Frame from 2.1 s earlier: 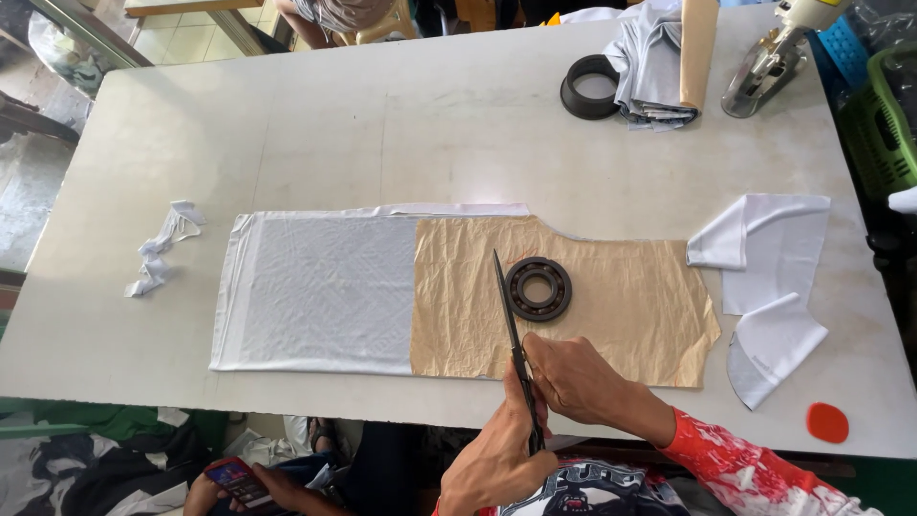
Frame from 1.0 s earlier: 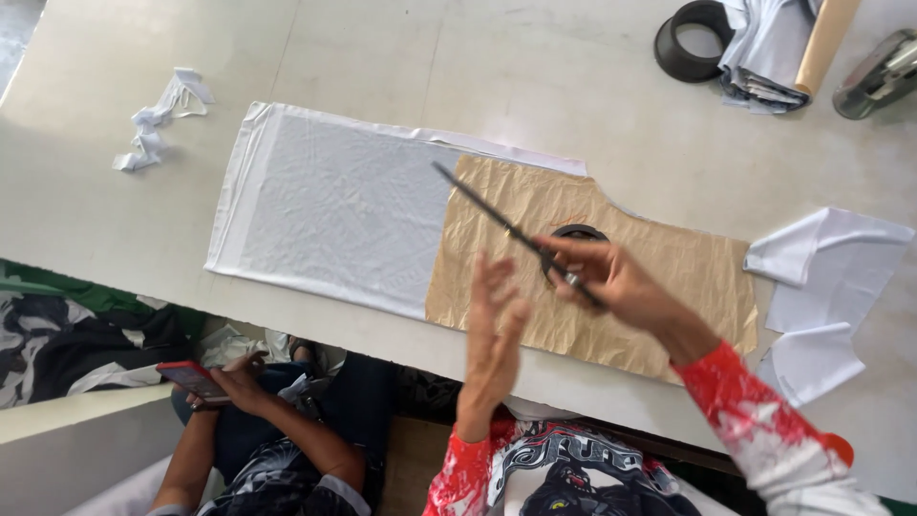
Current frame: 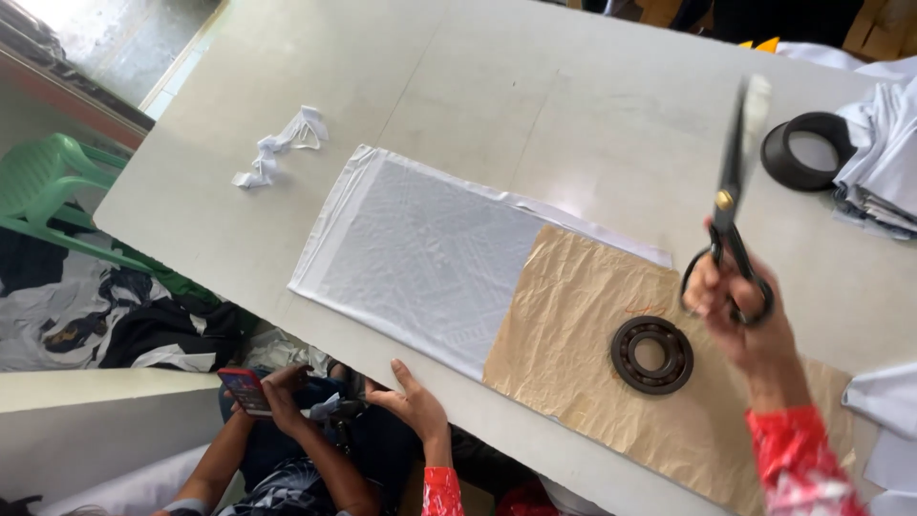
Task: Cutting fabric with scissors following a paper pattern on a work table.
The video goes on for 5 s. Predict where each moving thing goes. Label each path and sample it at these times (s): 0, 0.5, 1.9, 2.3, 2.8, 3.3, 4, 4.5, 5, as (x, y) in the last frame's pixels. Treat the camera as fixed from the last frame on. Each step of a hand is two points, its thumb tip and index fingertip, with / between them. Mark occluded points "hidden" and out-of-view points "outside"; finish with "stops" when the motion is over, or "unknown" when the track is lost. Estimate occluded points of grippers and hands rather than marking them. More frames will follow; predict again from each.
black tailor's scissors: (728, 212) (831, 359) (646, 270) (608, 234) (592, 221) (565, 213) (547, 210) (530, 206) (515, 205)
left hand: (388, 367)/(365, 379) (392, 358)/(372, 369) (389, 361)/(372, 371) (395, 358)/(375, 372) stops
right hand: (737, 287)/(699, 239) (775, 421)/(768, 370) (680, 320)/(660, 273) (649, 261)/(623, 238) (625, 240)/(602, 226) (597, 236)/(576, 216) (575, 235)/(561, 218) (553, 232)/(544, 221) (541, 238)/(528, 215)

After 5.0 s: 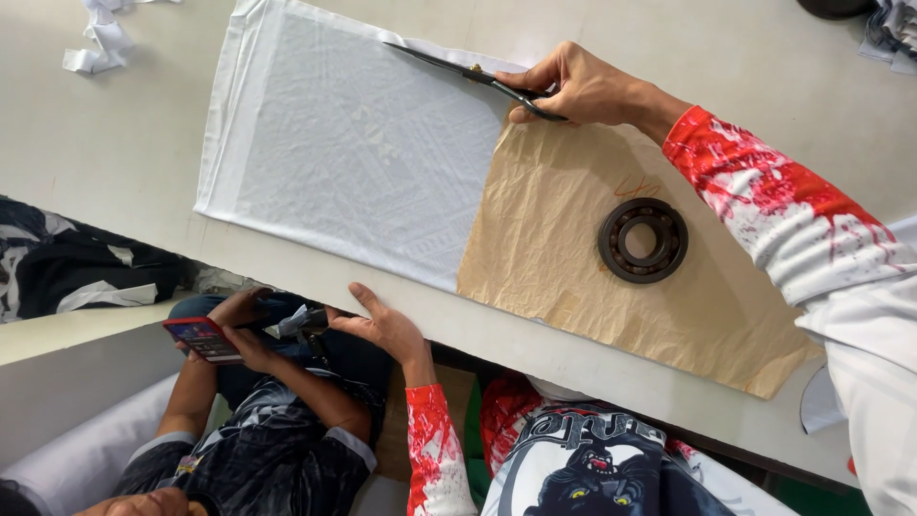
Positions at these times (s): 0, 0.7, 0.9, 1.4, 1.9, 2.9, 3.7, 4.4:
black tailor's scissors: (476, 75) (449, 65) (430, 63) (416, 54) (407, 49) (374, 42) (356, 34) (331, 23)
left hand: (350, 287)/(328, 300) (350, 287)/(327, 302) (350, 287)/(326, 302) (350, 290)/(328, 303) (349, 290)/(327, 304) (356, 291)/(330, 317) (359, 292)/(334, 324) (363, 294)/(340, 330)
right hand: (512, 120)/(493, 88) (477, 108)/(466, 78) (457, 104)/(451, 74) (446, 99)/(434, 71) (435, 95)/(419, 62) (402, 81)/(387, 43) (381, 77)/(363, 43) (359, 64)/(341, 41)

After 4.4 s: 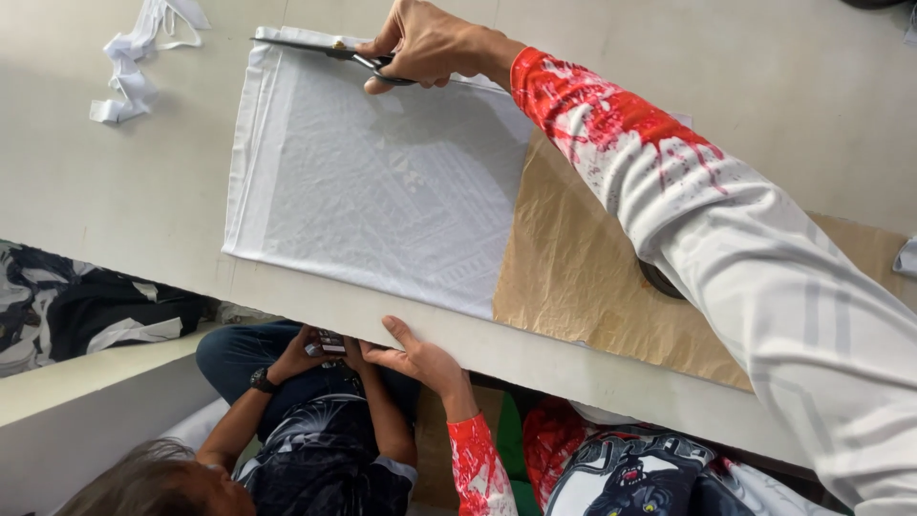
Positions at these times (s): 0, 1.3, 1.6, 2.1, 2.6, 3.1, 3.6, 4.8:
black tailor's scissors: (341, 52) outside outside outside stops
dark metal ball bearing weight: (659, 281) (659, 281) (659, 281) (659, 281) (689, 245) (764, 40) outside (705, 20)
brown paper pattern: (623, 280) (623, 280) (623, 280) (623, 280) (623, 280) (659, 253) (661, 266) outside
folded white fabric panel: (380, 179) (380, 179) (380, 179) (380, 179) (380, 179) (380, 179) (380, 179) (673, 269)
left hand: (386, 322)/(363, 358) (350, 325)/(335, 318) (351, 296)/(341, 309) (512, 300)/(464, 297) (712, 299)/(712, 210) (776, 100)/outside (722, 38)/outside (382, 218)/(343, 208)
right hand: (371, 91)/(352, 69) outside outside outside (850, 333)/(886, 331) (877, 324)/(900, 328) (842, 326)/(861, 349) outside

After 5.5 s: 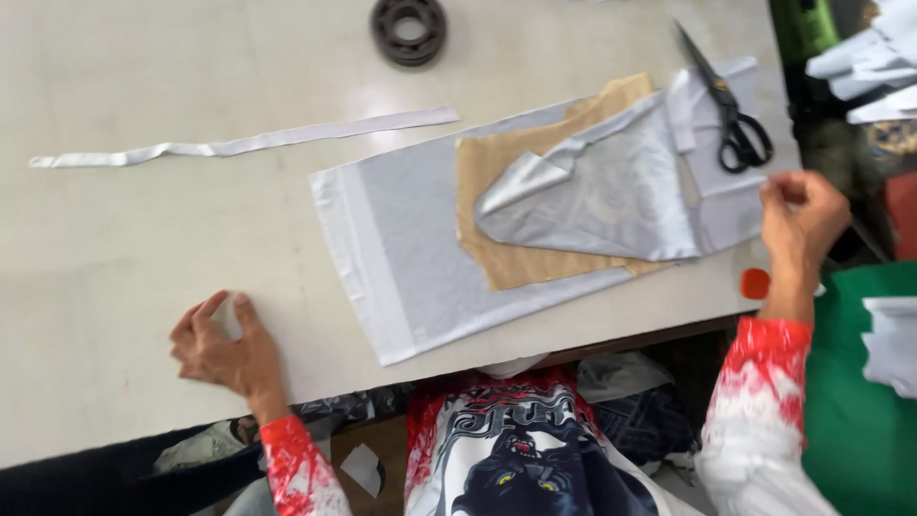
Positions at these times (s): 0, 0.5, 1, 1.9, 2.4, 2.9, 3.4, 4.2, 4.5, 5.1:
black tailor's scissors: (724, 100) (720, 99) (773, 187) (436, 436) (429, 411) (429, 414) (420, 393) (404, 353) (395, 344) (391, 321)
left hand: (240, 297)/(221, 298) (236, 304)/(223, 303) (248, 302)/(231, 302) (390, 352)/(345, 270) stops
right hand: (766, 184)/(767, 176) (733, 150)/(746, 98) (739, 208)/(782, 176) (453, 509)/(445, 491) (438, 482)/(444, 426) (438, 487)/(448, 435) (429, 472)/(441, 418) (421, 422)/(427, 376) (422, 404)/(419, 368) (416, 386)/(417, 344)

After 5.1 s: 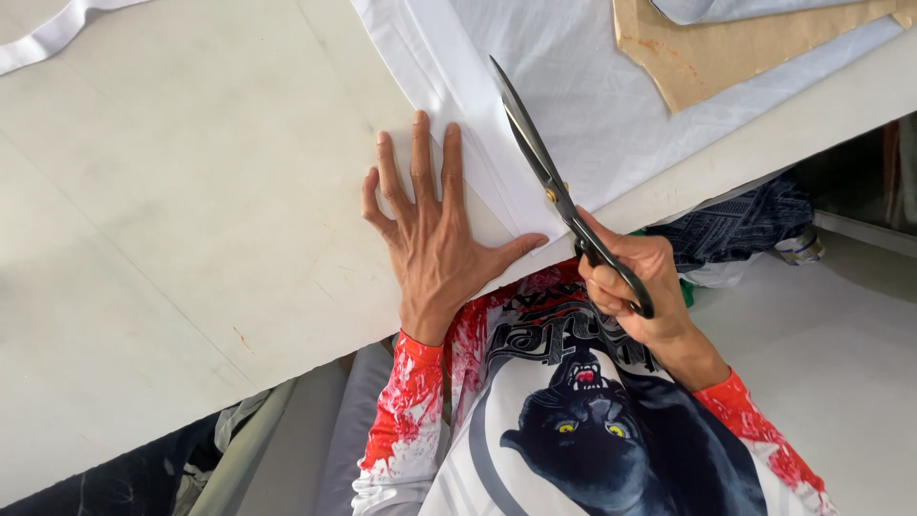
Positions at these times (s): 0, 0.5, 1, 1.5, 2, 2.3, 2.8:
black tailor's scissors: (559, 193) (546, 164) (529, 134) (520, 115) (510, 90) (500, 80) (691, 94)
left hand: (554, 237)/(451, 128) (553, 236)/(452, 129) (550, 233)/(451, 128) (552, 235)/(449, 128) (552, 236)/(448, 128) (553, 236)/(450, 127) (266, 227)/(234, 229)
right hand: (593, 266)/(578, 212) (579, 244)/(567, 186) (569, 217)/(552, 157) (555, 195)/(542, 133) (540, 171)/(530, 109) (528, 165)/(522, 99) (686, 203)/(722, 125)

